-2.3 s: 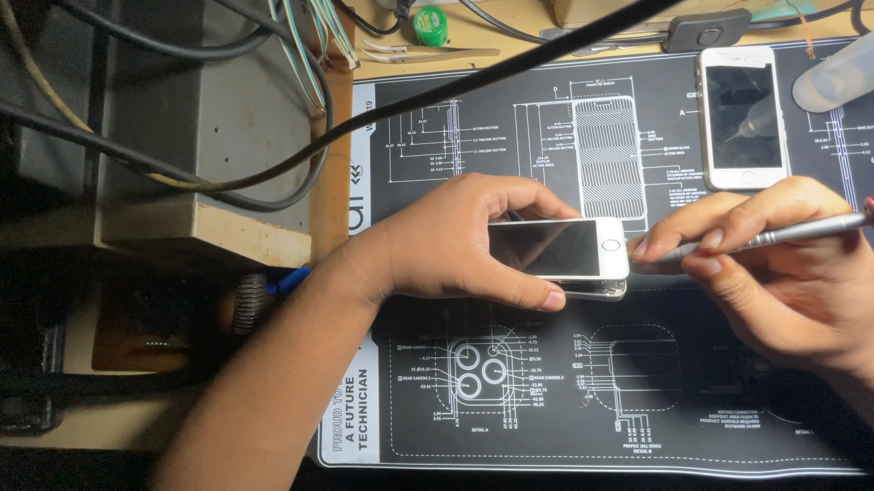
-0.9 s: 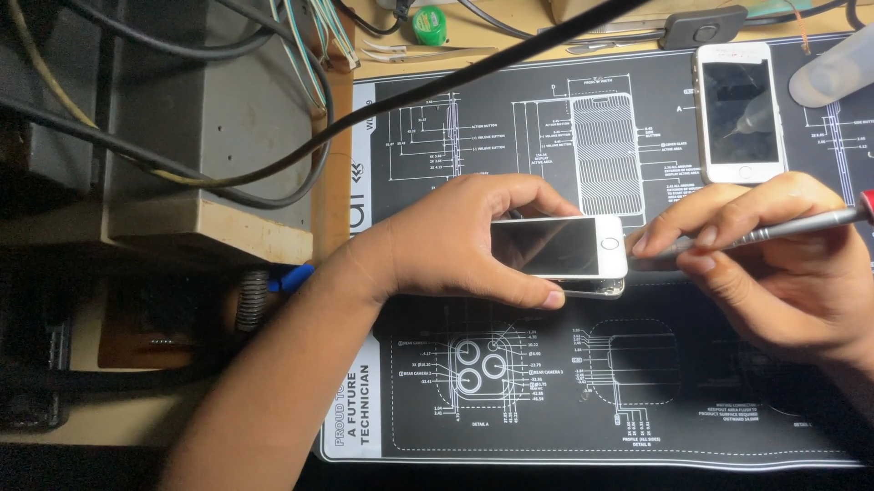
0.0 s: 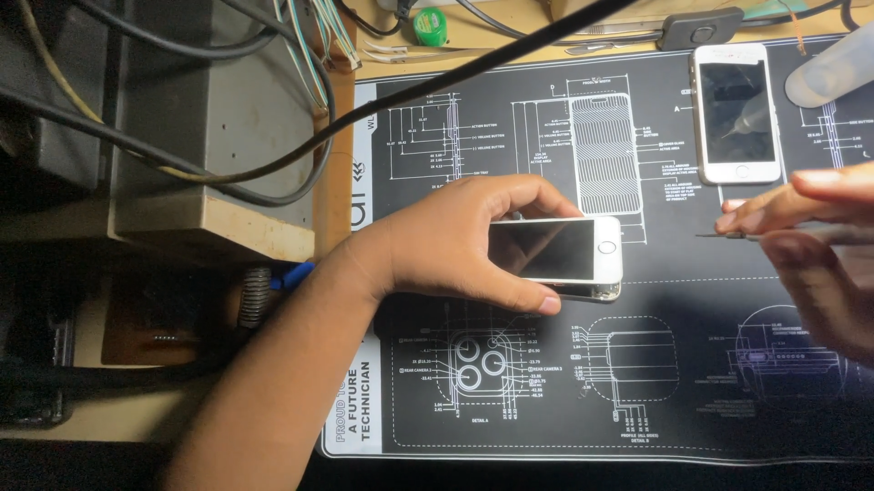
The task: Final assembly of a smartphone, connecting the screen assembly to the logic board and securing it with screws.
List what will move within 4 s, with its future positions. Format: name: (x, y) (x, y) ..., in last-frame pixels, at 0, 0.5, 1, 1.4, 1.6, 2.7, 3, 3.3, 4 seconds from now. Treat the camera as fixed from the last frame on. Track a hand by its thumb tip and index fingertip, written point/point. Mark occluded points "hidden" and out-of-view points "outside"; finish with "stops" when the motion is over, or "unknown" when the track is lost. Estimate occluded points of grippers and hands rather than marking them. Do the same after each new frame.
white smartphone with a tab on its screen: (549, 252) (568, 268) (577, 274) (577, 277) (574, 270) (587, 242) (585, 238) (585, 237) (621, 197)
silver screwdriver with red cap: (813, 235) (867, 225) outside outside stops
left hand: (549, 309)/(575, 233) (568, 334)/(593, 236) (574, 336)/(606, 219) (585, 349)/(594, 214) (567, 264)/(566, 205) (530, 225)/(555, 213) (522, 213)/(557, 207) (524, 240)/(556, 202) (536, 202)/(565, 173)

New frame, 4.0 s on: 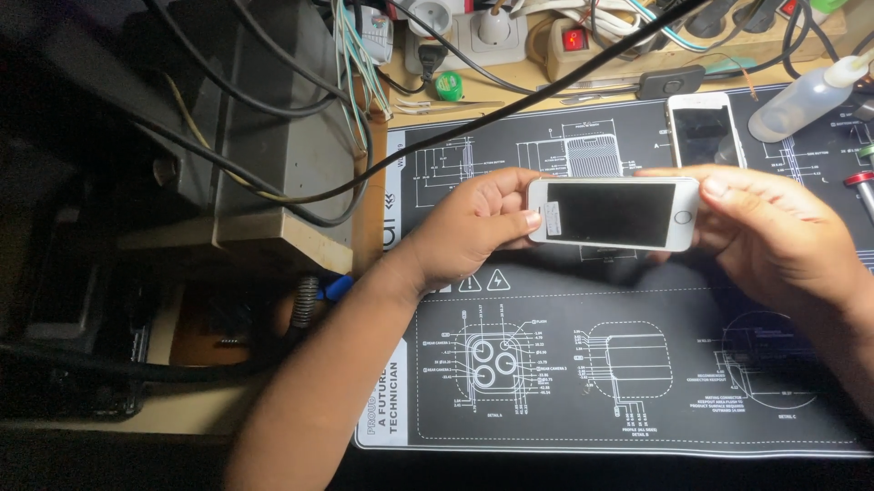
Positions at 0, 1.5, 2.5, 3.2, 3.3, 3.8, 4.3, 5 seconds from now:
white smartphone with a tab on its screen: (612, 213) (649, 246) (642, 254) (617, 209) (614, 208) (614, 214) (603, 203) (641, 217)
left hand: (541, 217)/(565, 194) (549, 205)/(554, 178) (543, 209)/(548, 200) (644, 315)/(547, 136) (642, 304)/(549, 132) (642, 300)/(538, 141) (655, 274)/(514, 145) (558, 216)/(560, 194)
right hand: (706, 189)/(644, 183) (757, 295)/(717, 234) (739, 309)/(679, 233) (671, 288)/(664, 206) (663, 296)/(659, 210) (671, 315)/(664, 225) (674, 256)/(655, 201) (735, 203)/(687, 184)

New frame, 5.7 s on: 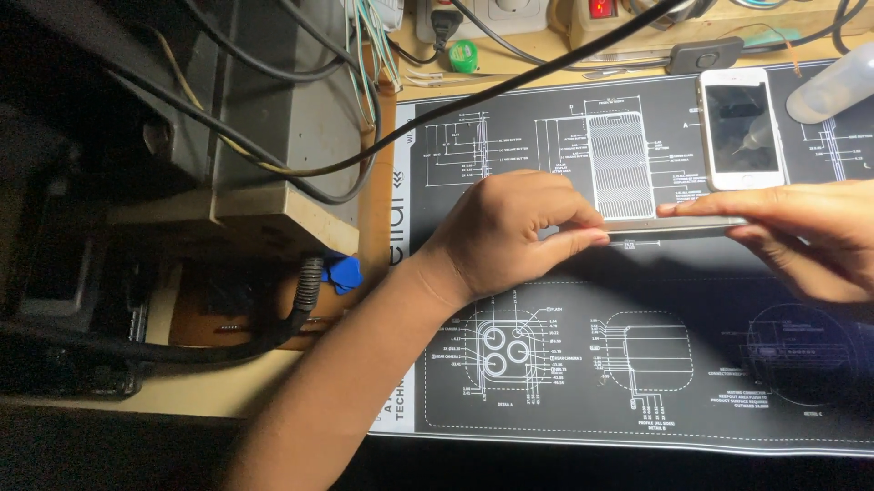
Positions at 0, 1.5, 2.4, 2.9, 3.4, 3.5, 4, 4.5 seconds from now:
white smartphone with a tab on its screen: (672, 226) (614, 165) (608, 223) (610, 234) (600, 174) (567, 184) (470, 164) (440, 162)
left hand: (607, 236)/(595, 236) (612, 215)/(619, 194) (556, 238)/(561, 222) (587, 233)/(550, 240) (562, 138)/(545, 150) (549, 126)/(542, 134) (499, 99)/(495, 85) (472, 114)/(432, 81)
right hand: (736, 229)/(681, 209) (714, 200)/(689, 180) (697, 242)/(687, 211) (700, 251)/(685, 222) (671, 224)/(664, 218) (616, 255)/(613, 235) (586, 190)/(576, 173) (493, 143)/(489, 137)

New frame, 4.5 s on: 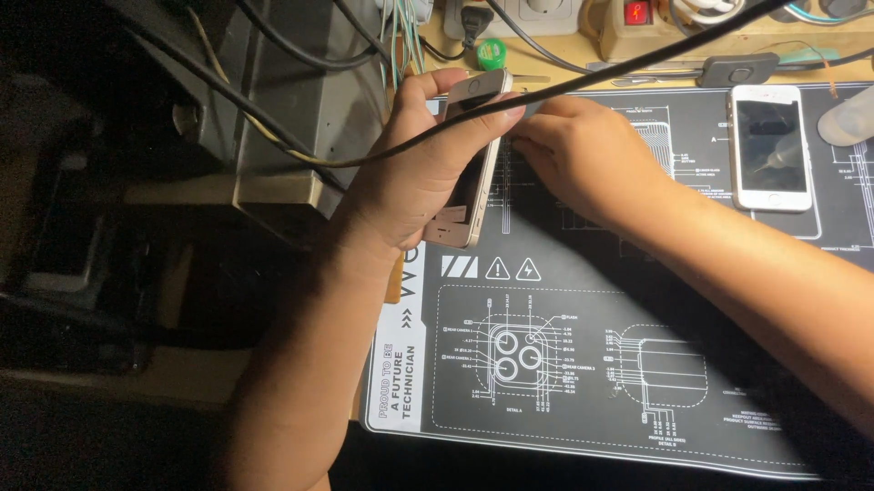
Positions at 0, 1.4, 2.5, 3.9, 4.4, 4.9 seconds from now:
white smartphone with a tab on its screen: (468, 161) (540, 219) (547, 221) (608, 252) stops
left hand: (509, 114)/(464, 77) (591, 207)/(534, 154) (594, 221)/(543, 149) (600, 266)/(629, 223) (600, 258)/(624, 216) (602, 261)/(624, 211)
right hand: (517, 145)/(513, 138) (638, 204)/(636, 196) (641, 207)/(667, 214) (660, 269)/(672, 263) (659, 256)/(657, 264) (654, 255)/(655, 260)

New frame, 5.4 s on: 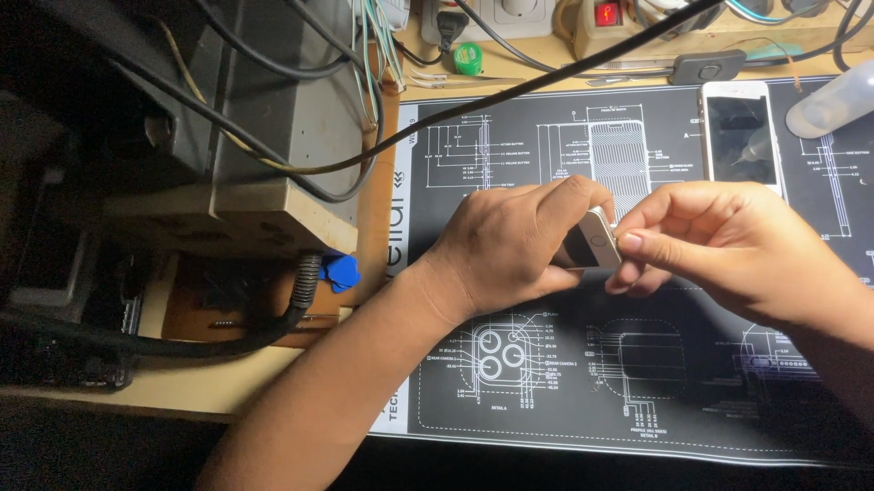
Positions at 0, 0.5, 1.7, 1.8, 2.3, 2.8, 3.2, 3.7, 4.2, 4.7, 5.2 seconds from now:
white smartphone with a tab on its screen: (580, 241) (570, 218) (578, 216) (586, 227) stops
left hand: (597, 264)/(592, 212) (588, 253)/(577, 179) (600, 253)/(583, 174) (602, 268)/(596, 189) (603, 272)/(598, 198) stops
right hand: (626, 246)/(625, 256) (648, 208)/(627, 204) (655, 163)/(645, 169) (647, 184)/(635, 194) (635, 208)/(628, 216) (626, 206)/(628, 218) (628, 204)/(629, 217) (628, 202)/(622, 212) (630, 205)/(626, 219) (632, 211)/(636, 242) (627, 207)/(627, 224)

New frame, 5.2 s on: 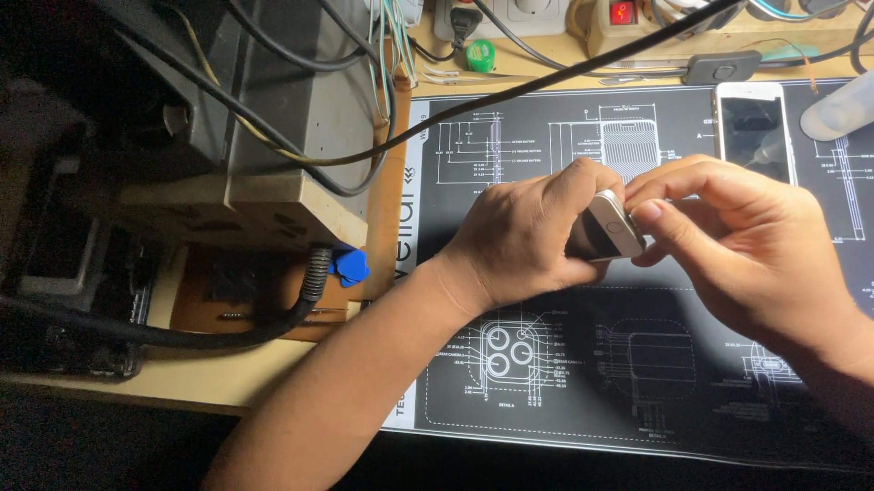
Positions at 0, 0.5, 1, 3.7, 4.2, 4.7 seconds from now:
white smartphone with a tab on its screen: (598, 230) (600, 230) (602, 230) (589, 232) (568, 238) (568, 238)

